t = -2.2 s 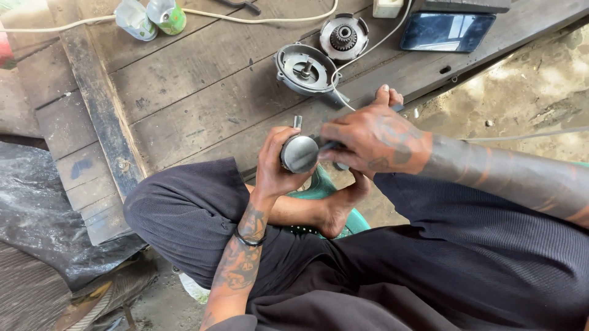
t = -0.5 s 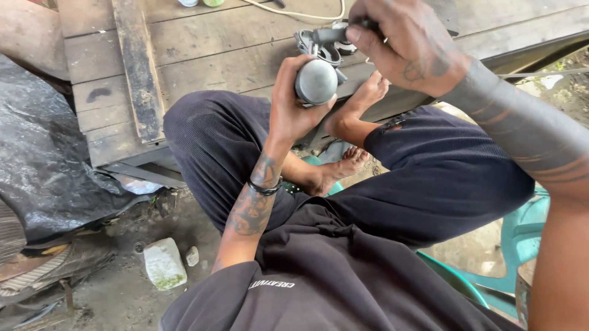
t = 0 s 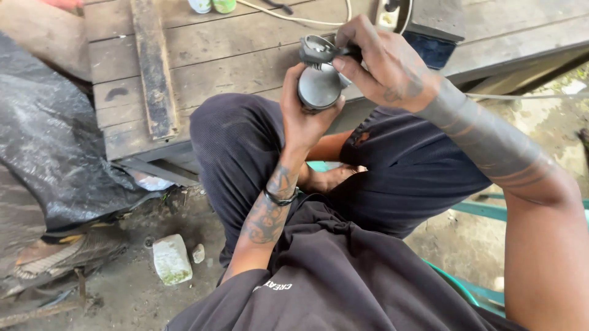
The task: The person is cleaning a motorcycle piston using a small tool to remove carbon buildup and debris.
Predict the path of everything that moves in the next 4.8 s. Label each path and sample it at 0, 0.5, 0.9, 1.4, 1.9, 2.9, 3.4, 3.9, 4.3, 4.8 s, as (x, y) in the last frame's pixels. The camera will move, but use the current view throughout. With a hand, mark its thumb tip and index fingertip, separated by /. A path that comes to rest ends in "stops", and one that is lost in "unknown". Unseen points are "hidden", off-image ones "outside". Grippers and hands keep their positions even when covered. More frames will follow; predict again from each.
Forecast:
silver metal piston: (319, 87) (302, 87) (290, 81) (276, 40) (294, 21) (294, 83) (296, 86) (297, 93) (294, 85) (293, 87)
small black wire brush: (344, 52) (321, 38) (330, 71) (345, 38) (347, 53) (345, 57) (321, 71) (320, 75) (323, 76) (319, 85)
left hand: (339, 101)/(314, 66) (320, 95)/(296, 67) (301, 92)/(285, 62) (297, 55)/(276, 25) (299, 45)/outside (294, 107)/(294, 67) (288, 102)/(297, 74) (292, 108)/(297, 80) (304, 102)/(291, 76) (300, 105)/(291, 79)
right hand: (337, 63)/(343, 42) (317, 48)/(321, 32) (325, 75)/(325, 67) (340, 42)/(343, 32) (340, 56)/(342, 47) (344, 57)/(341, 51) (320, 72)/(318, 70) (319, 79)/(321, 74) (320, 79)/(321, 75) (316, 87)/(317, 82)

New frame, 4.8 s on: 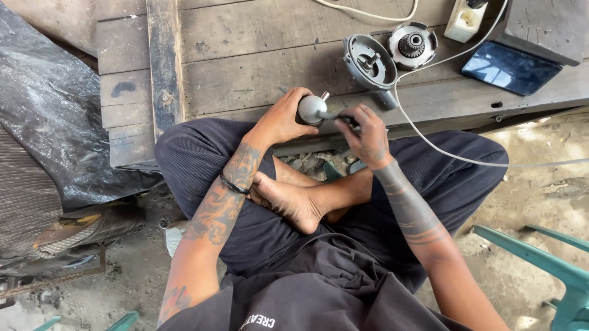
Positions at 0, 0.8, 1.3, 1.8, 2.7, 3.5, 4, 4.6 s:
small black wire brush: (341, 118) (332, 146) (339, 138) (336, 149) (341, 134) (342, 129) (359, 127) (356, 128)
left hand: (317, 133)/(312, 97) (317, 129)/(318, 95) (317, 132)/(315, 97) (318, 130)/(314, 96) (323, 131)/(315, 97) (320, 130)/(318, 96) (316, 136)/(317, 99) (313, 135)/(324, 92)
right hand: (336, 119)/(340, 114) (327, 131)/(327, 133) (335, 119)/(337, 123) (333, 129)/(333, 137) (339, 111)/(338, 121) (341, 108)/(341, 115) (357, 112)/(361, 117) (353, 115)/(357, 118)

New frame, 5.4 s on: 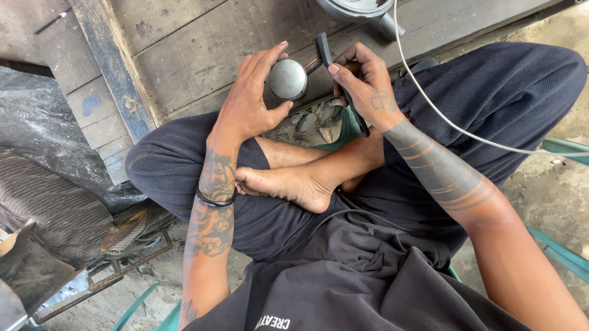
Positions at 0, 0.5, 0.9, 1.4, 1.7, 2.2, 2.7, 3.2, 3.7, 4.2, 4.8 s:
small black wire brush: (342, 85) (343, 85) (343, 85) (344, 85) (344, 85) (344, 86) (345, 85) (344, 85) (344, 85) (335, 102) (332, 111)
left hand: (285, 106)/(285, 44) (291, 106)/(283, 43) (297, 106)/(280, 43) (289, 103)/(285, 40) (292, 103)/(281, 40) (300, 100)/(282, 41) (296, 100)/(283, 40) (294, 100)/(287, 40) (297, 102)/(287, 41) (302, 101)/(292, 57) (297, 103)/(291, 59)
right hand: (331, 69)/(339, 70) (332, 69)/(339, 70) (333, 70)/(340, 71) (333, 70)/(340, 71) (334, 70)/(341, 71) (333, 70)/(340, 71) (333, 70)/(341, 70) (332, 70)/(340, 70) (333, 70)/(340, 70) (323, 85)/(328, 86) (322, 95)/(328, 98)

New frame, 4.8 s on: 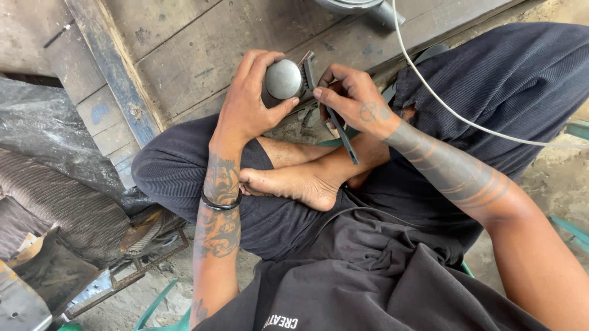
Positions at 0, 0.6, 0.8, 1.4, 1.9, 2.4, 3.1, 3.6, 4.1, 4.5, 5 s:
silver metal piston: (283, 80) (284, 75) (282, 76) (278, 72) (275, 76) (275, 79) (270, 72) stops
small black wire brush: (329, 109) (325, 117) (323, 122) (319, 117) (314, 123) (312, 127) (306, 120) (311, 112) (314, 112) stops
left hand: (293, 103)/(283, 58) (293, 97)/(282, 51) (287, 97)/(282, 52) (297, 90)/(268, 53) (288, 96)/(274, 54) (287, 101)/(271, 58) (286, 87)/(259, 56) (285, 83)/(258, 59) (274, 74)/(259, 58) stops
right hand: (317, 93)/(323, 96) (316, 97)/(320, 102) (314, 103)/(318, 106) (311, 95)/(316, 101) (303, 102)/(310, 105) (298, 104)/(307, 108) (301, 97)/(305, 101) (305, 87)/(307, 94) (306, 86)/(307, 94) (305, 89)/(309, 95) (304, 91)/(308, 99)

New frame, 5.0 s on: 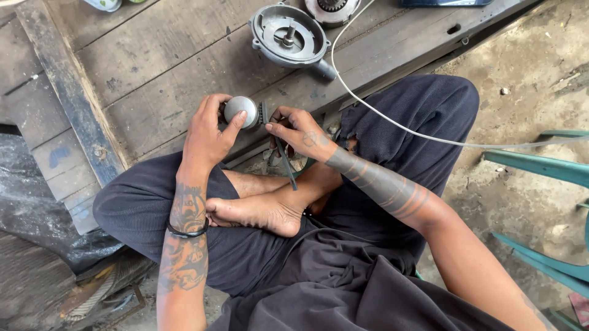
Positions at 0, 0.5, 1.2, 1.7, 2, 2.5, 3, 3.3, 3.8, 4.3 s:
left hand: (243, 111)/(230, 100) (242, 113)/(230, 101) (244, 114)/(231, 103) (242, 115)/(231, 105) (243, 114)/(230, 104) (243, 115)/(231, 105) (243, 116)/(231, 104) (248, 119)/(232, 103) (246, 117)/(234, 94) (252, 123)/(234, 97)

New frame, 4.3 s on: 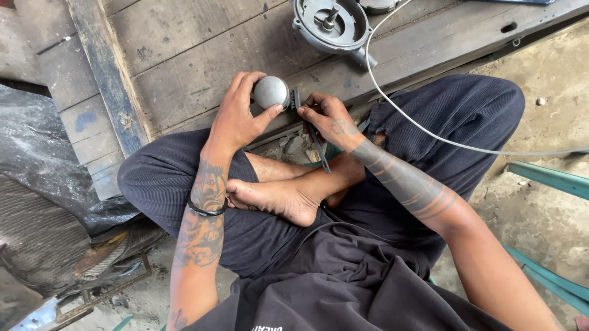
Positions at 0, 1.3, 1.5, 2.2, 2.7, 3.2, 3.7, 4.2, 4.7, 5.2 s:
small black wire brush: (312, 131) (307, 130) (308, 132) (300, 142) (302, 130) (292, 157) (298, 134) (292, 153) (298, 130) (290, 155)
right hand: (302, 109)/(304, 118) (299, 105)/(301, 114) (299, 108)/(301, 116) (294, 118)/(296, 124) (296, 105)/(299, 112) (284, 136)/(290, 141) (296, 109)/(299, 117) (285, 135)/(290, 138) (297, 105)/(298, 112) (282, 137)/(289, 138)

